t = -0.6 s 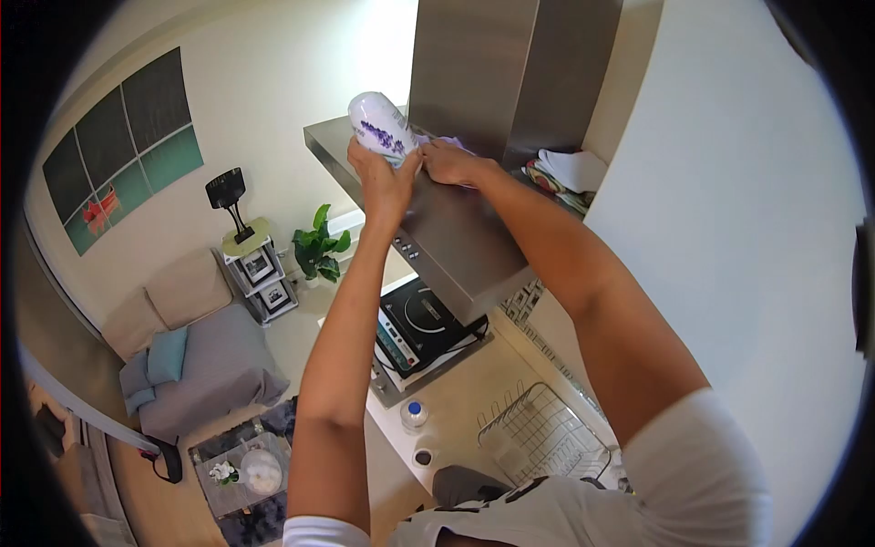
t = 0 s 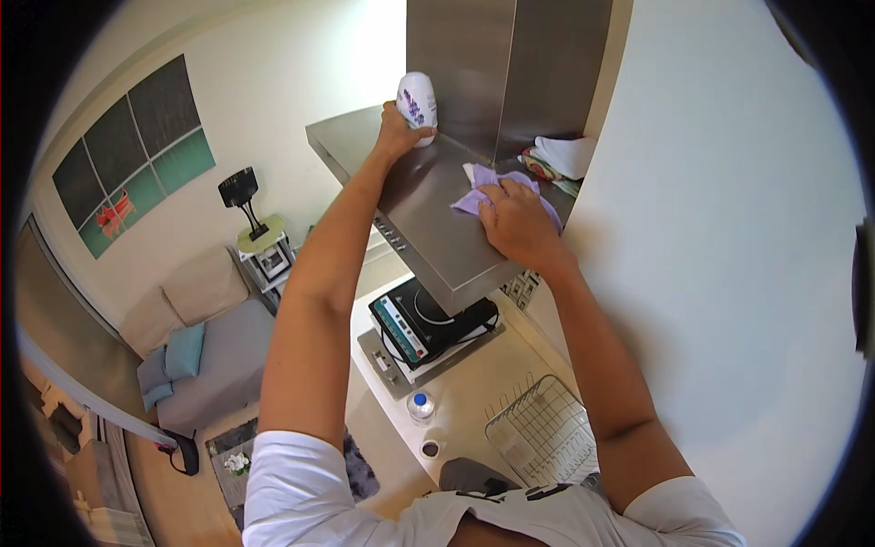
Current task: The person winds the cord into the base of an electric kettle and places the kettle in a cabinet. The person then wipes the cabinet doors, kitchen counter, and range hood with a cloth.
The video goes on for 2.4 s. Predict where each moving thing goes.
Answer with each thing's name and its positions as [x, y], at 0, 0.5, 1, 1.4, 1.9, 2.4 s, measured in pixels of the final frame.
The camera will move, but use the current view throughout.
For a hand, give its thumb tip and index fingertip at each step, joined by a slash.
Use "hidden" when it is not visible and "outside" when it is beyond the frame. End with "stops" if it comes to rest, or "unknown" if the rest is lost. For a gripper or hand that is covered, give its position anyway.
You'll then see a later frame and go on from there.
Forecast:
purple cleaning cloth: [500, 193] [475, 210] [311, 274] [340, 159] [312, 139] [351, 206]
left hand: [437, 128]/[399, 102] [397, 145]/[350, 124] [285, 257]/[305, 245] [335, 141]/[340, 141] [304, 127]/[319, 124] [346, 183]/[358, 169]
right hand: [485, 200]/[486, 185] [479, 218]/[480, 203] [407, 296]/[398, 264] [452, 248]/[431, 230] [462, 251]/[432, 234] [466, 247]/[439, 223]

